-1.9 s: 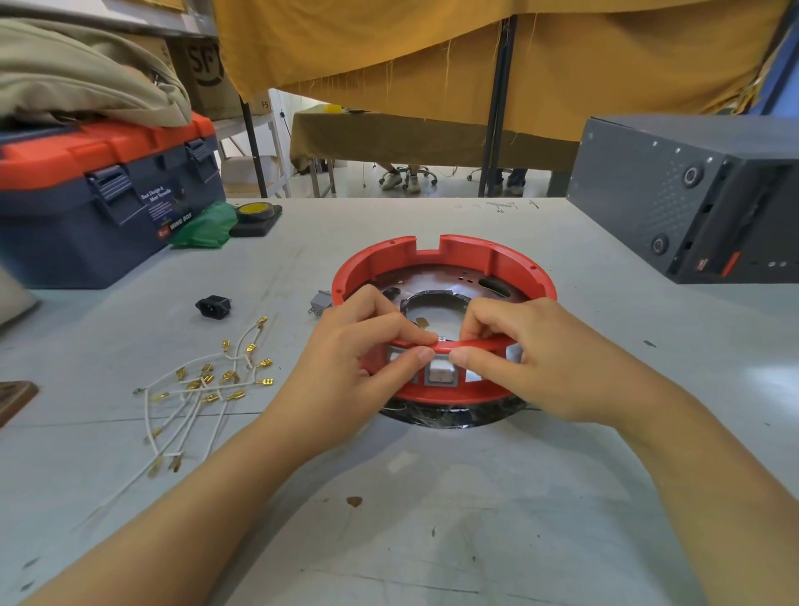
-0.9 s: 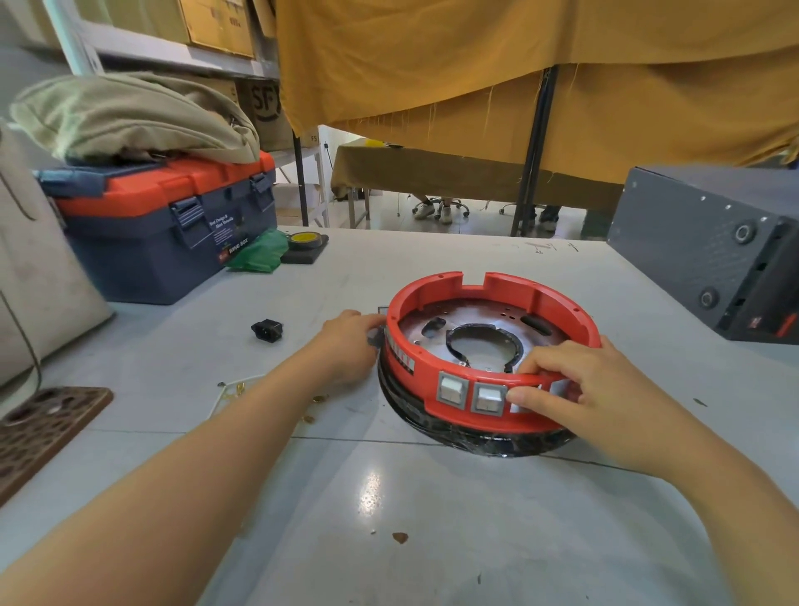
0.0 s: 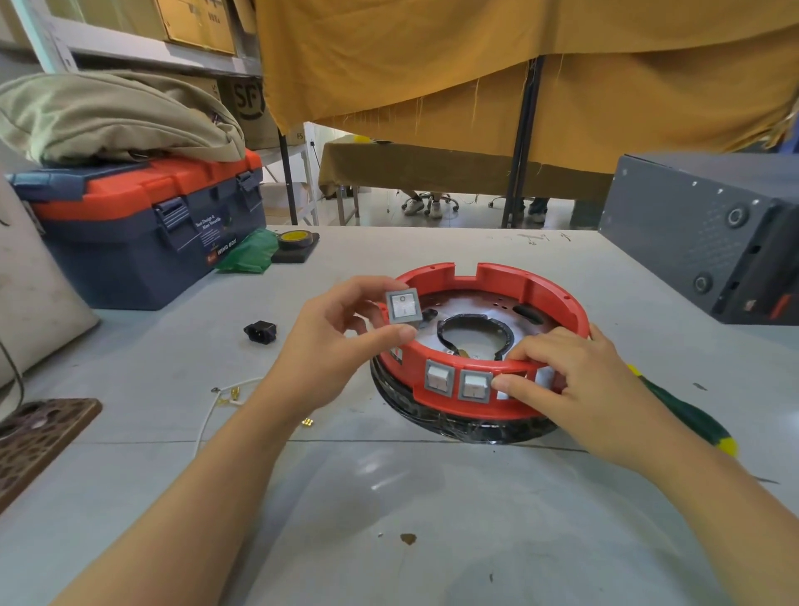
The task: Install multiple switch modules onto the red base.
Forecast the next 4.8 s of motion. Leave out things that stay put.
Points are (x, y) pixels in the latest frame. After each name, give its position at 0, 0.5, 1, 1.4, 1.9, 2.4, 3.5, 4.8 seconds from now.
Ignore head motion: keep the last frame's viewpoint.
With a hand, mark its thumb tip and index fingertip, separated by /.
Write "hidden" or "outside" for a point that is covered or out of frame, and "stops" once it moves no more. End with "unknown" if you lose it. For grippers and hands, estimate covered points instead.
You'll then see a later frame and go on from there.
gray square switch module: (403, 306) (431, 326) (487, 386) (516, 411) (512, 398) (504, 393) (497, 382) (497, 386)
left hand: (412, 328)/(409, 286) (424, 337)/(435, 302) (483, 392)/(490, 359) (515, 423)/(497, 393) (513, 410)/(491, 387) (503, 407)/(484, 384) (492, 395)/(478, 354) (505, 391)/(482, 360)
right hand: (494, 371)/(494, 366) (518, 373)/(512, 359) (506, 377)/(499, 362) (528, 420)/(519, 367) (503, 413)/(523, 393) (497, 406)/(513, 391) (497, 391)/(494, 354) (505, 361)/(494, 357)

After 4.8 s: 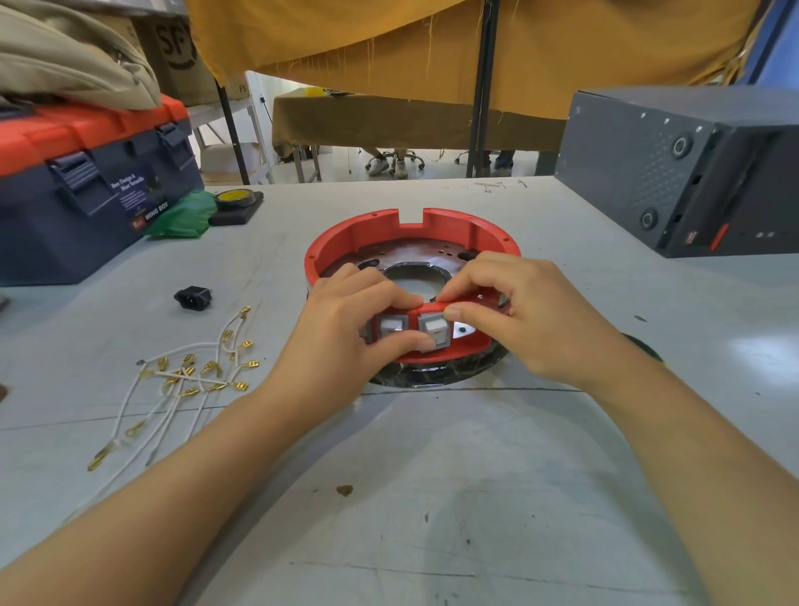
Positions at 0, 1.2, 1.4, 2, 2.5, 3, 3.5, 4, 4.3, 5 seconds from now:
round red base: (413, 295) (414, 295) (414, 295) (415, 297) (418, 295) (417, 286) (417, 285) (413, 284) (399, 281) (386, 276)
gray square switch module: (433, 330) (432, 328) (432, 328) (433, 331) (431, 327) (380, 299) stops
gray square switch module: hidden hidden hidden hidden hidden (315, 265) (316, 276) (275, 264) (306, 243) (388, 260)
left hand: (439, 334)/(419, 305) (426, 347)/(420, 299) (422, 345)/(416, 299) (417, 318)/(420, 301) (385, 289)/(397, 280) (306, 303)/(316, 271) (320, 277)/(324, 257) (291, 262)/(274, 238) (319, 266)/(319, 221) (405, 281)/(404, 226)
right hand: (441, 303)/(431, 301) (440, 344)/(435, 300) (435, 342)/(441, 301) (443, 315)/(441, 303) (446, 306)/(441, 299) (458, 307)/(453, 294) (458, 310)/(458, 293) (443, 307)/(451, 275) (417, 303)/(433, 273) (409, 289)/(407, 271)

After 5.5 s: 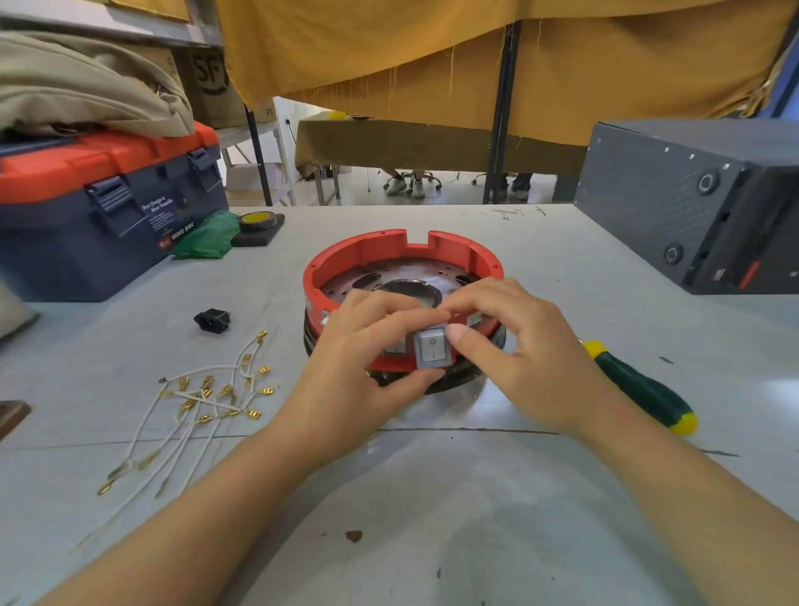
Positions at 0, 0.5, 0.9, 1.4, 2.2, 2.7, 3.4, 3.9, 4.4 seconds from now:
left hand: (442, 362)/(452, 305) (442, 375)/(434, 313) (446, 364)/(419, 308) (438, 357)/(422, 312) (435, 348)/(426, 315) (424, 330)/(428, 311) (422, 322)/(430, 306) (423, 317)/(431, 306) (424, 353)/(422, 306)
right hand: (443, 327)/(427, 314) (443, 356)/(445, 339) (446, 352)/(451, 339) (438, 350)/(447, 337) (446, 323)/(433, 310) (445, 322)/(429, 304) (443, 322)/(430, 309) (443, 318)/(429, 308) (439, 349)/(433, 305)

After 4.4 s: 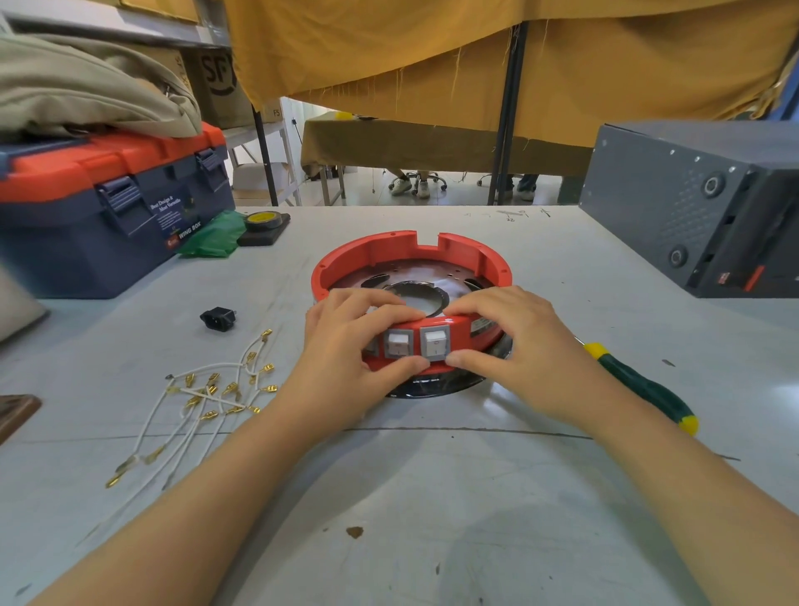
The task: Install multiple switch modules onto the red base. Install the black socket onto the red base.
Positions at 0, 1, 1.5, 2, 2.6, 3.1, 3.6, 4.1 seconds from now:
round red base: (411, 312) (414, 316) (422, 351) (421, 365) (428, 407) (428, 411) (415, 409) (417, 401)
gray square switch module: (434, 342) (434, 350) (483, 473) stops
black power socket: (218, 319) (218, 319) (218, 319) (218, 319) (220, 311) (243, 287) (369, 233) (416, 224)
left hand: (426, 353)/(425, 306) (424, 329)/(427, 319) (377, 293)/(384, 270) (329, 311)/(344, 272) (223, 312)/(242, 287) (262, 296)/(258, 279) (366, 259)/(379, 210) (413, 254)/(419, 207)
right hand: (441, 349)/(435, 305) (446, 323)/(440, 317) (482, 292)/(487, 329) (496, 292)/(498, 252) (481, 304)/(468, 286) (481, 305)/(465, 285) (474, 283)/(460, 255) (429, 254)/(422, 218)

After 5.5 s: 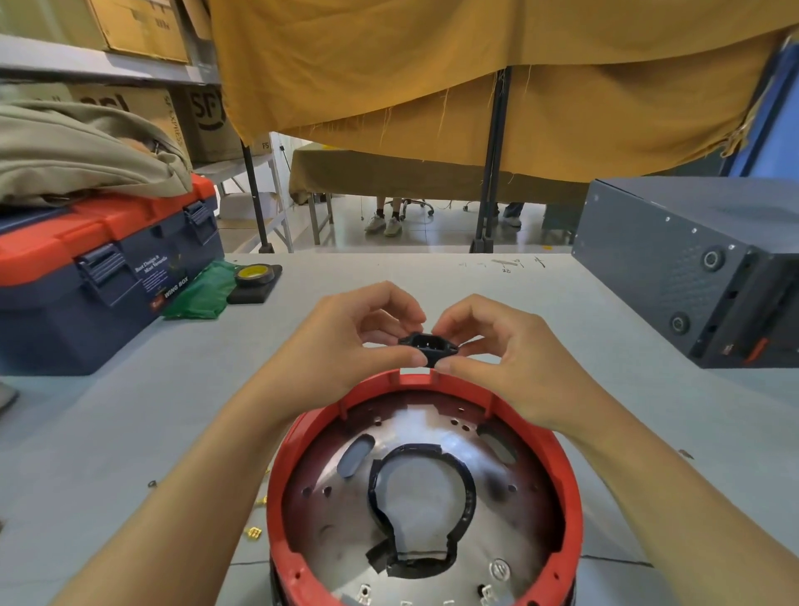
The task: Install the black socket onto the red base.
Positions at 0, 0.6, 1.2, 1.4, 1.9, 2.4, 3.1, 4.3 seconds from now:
black power socket: (428, 347) (417, 351) (415, 354) (413, 354) (409, 360) (412, 369) (411, 374) (413, 385)
left hand: (423, 358)/(424, 321) (398, 346)/(407, 345) (400, 354)/(398, 356) (390, 379)/(398, 360) (383, 375)/(403, 351) (385, 376)/(400, 360) (399, 389)/(413, 360) (389, 390)/(411, 369)
right hand: (434, 360)/(432, 336) (432, 339)/(428, 347) (415, 365)/(400, 341) (416, 365)/(402, 342) (407, 367)/(392, 346) (408, 382)/(392, 358) (432, 386)/(406, 355) (431, 388)/(409, 359)

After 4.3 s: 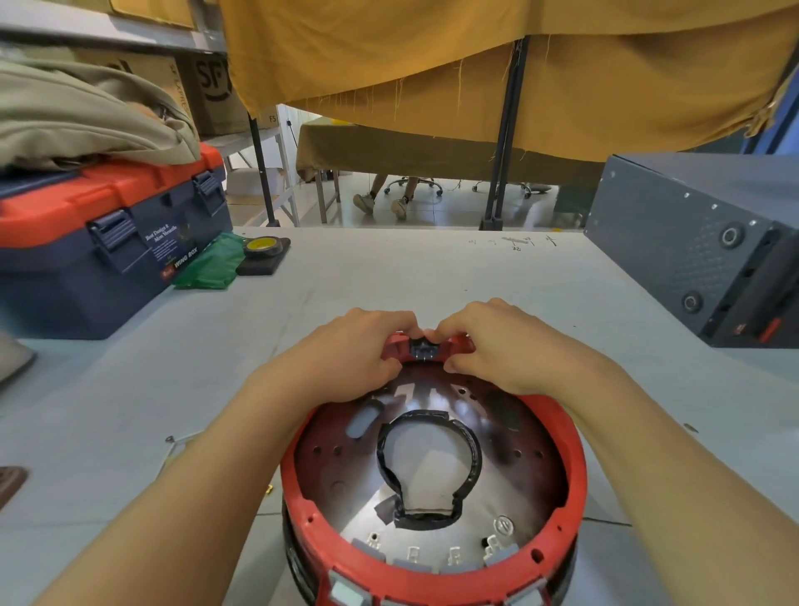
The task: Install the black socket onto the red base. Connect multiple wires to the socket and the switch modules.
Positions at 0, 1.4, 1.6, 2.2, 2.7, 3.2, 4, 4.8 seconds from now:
round red base: (432, 470) (441, 481) (442, 481) (448, 472) (450, 474) (450, 474) (446, 479) (445, 479)
bunch of white wires with brass terminals: hidden (198, 494) (194, 485) (191, 462) (205, 456) (211, 451) (220, 423) (220, 423)
left hand: (398, 358)/(420, 338) (257, 449)/(276, 413) (242, 441)/(267, 409) (167, 448)/(154, 435) (189, 420)/(195, 416) (238, 444)/(261, 396) (248, 366)/(248, 366) (266, 325)/(265, 319)
right hand: (439, 357)/(418, 329) (445, 375)/(434, 318) (453, 372)/(433, 319) (482, 356)/(449, 318) (472, 364)/(447, 317) stops

